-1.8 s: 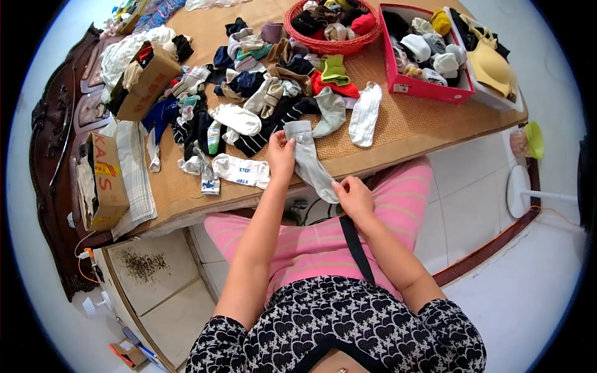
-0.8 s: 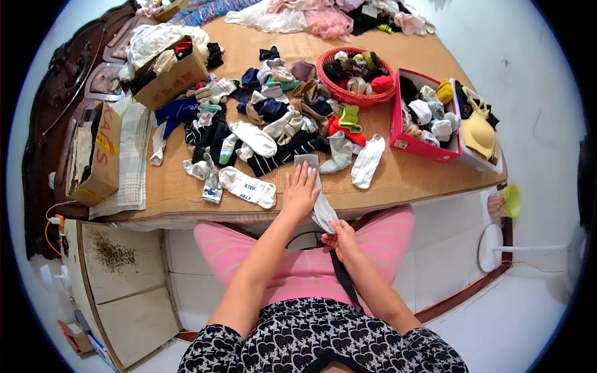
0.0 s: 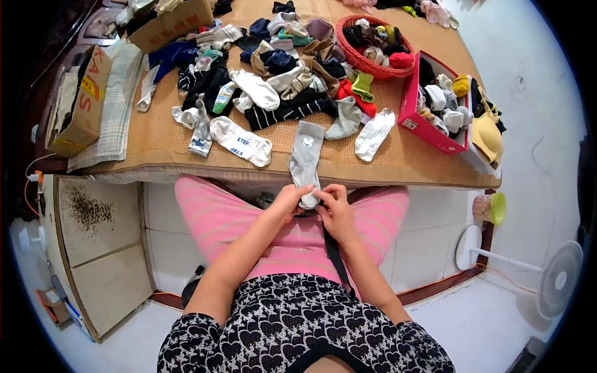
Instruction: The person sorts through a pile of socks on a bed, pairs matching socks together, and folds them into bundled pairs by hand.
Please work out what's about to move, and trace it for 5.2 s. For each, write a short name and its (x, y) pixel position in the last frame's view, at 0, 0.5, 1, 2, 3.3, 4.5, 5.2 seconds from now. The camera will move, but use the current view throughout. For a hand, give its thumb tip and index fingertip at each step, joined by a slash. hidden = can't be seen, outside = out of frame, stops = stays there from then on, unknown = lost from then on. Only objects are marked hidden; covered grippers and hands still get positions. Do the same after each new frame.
grey sock pair with bear motif: (306, 162) (306, 164) (310, 168) (315, 177) (324, 185) (325, 187) (328, 200)
left hand: (312, 186)/(314, 190) (313, 188)/(314, 191) (304, 186)/(313, 189) (308, 189)/(314, 188) (311, 183)/(312, 187) (331, 199)/(314, 181) (317, 205)/(326, 195)
right hand: (321, 207)/(319, 194) (317, 195)/(323, 195) (317, 198)/(323, 196) (317, 200)/(325, 194) (325, 192)/(326, 183) (330, 192)/(326, 190) (345, 182)/(342, 190)

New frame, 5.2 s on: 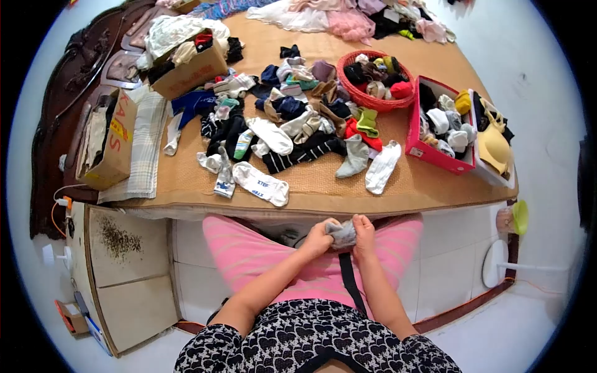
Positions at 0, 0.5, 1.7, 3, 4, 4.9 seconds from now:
grey sock pair with bear motif: (341, 233) (329, 227) hidden hidden hidden hidden
white sock with pale green cuff: (271, 135) (271, 135) (271, 135) (274, 173) (318, 189) (312, 202)
left hand: (331, 238)/(339, 229) (326, 236)/(331, 223) (274, 191)/(275, 186) (248, 179)/(257, 165) (279, 201)/(282, 192) (285, 205)/(293, 195)
right hand: (356, 215)/(353, 224) (340, 223)/(336, 213) (324, 180)/(326, 163) (327, 178)/(330, 171) (352, 184)/(347, 181) (349, 189)/(345, 183)

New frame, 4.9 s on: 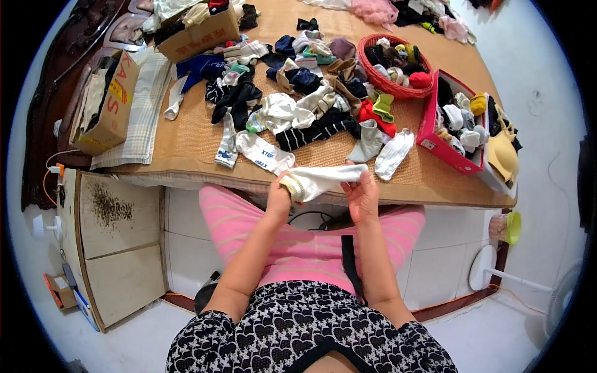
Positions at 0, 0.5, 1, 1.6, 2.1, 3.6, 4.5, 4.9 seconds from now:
white sock with pale green cuff: (321, 180) (332, 176) (326, 183) (322, 168) (324, 171) (324, 174) (326, 177) (327, 178)
matching white sock with pale green cuff: (281, 111) (281, 111) (281, 111) (281, 111) (281, 111) (320, 170) (321, 174) (322, 176)
left hand: (293, 181)/(302, 170) (293, 185)/(301, 177) (299, 183)/(303, 172) (299, 179)/(298, 162) (298, 192)/(304, 185) (301, 161)/(292, 150) (295, 164)/(287, 161) (297, 173)/(297, 161)
right hand: (363, 172)/(358, 164) (370, 172)/(376, 168) (361, 176)/(361, 170) (356, 163)/(359, 161) (360, 164)/(363, 162) (361, 174)/(361, 175) (362, 176)/(367, 182) (358, 178)/(366, 181)

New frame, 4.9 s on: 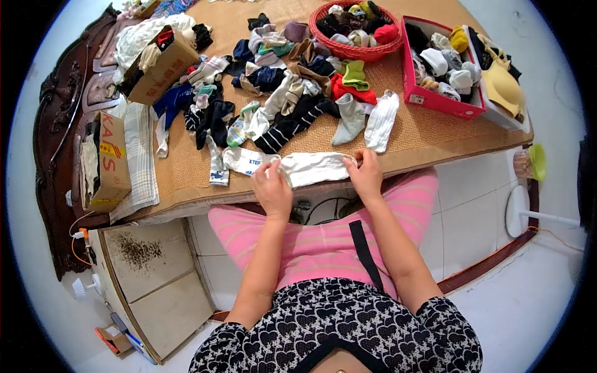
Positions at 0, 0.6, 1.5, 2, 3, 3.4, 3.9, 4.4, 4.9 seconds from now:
white sock with pale green cuff: (312, 171) (321, 169) (301, 185) (296, 192) (313, 199) (317, 191) (318, 198) (311, 195) (315, 193)
matching white sock with pale green cuff: (312, 168) (321, 166) (304, 182) (298, 190) (314, 196) (319, 188) (321, 196) (314, 193) (318, 191)
left hand: (282, 174)/(277, 163) (311, 182)/(308, 164) (310, 191)/(318, 189) (310, 197)/(318, 188) (317, 200)/(329, 193) (313, 195)/(323, 186) (325, 207)/(326, 191) (315, 200)/(319, 183) (314, 201)/(318, 182)
right hand: (347, 160)/(357, 160) (348, 166)/(352, 164) (319, 207)/(318, 197) (319, 215)/(310, 206) (334, 209)/(320, 203) (328, 206)/(337, 203) (334, 198)/(332, 180) (329, 202)/(324, 196) (332, 202)/(331, 189)

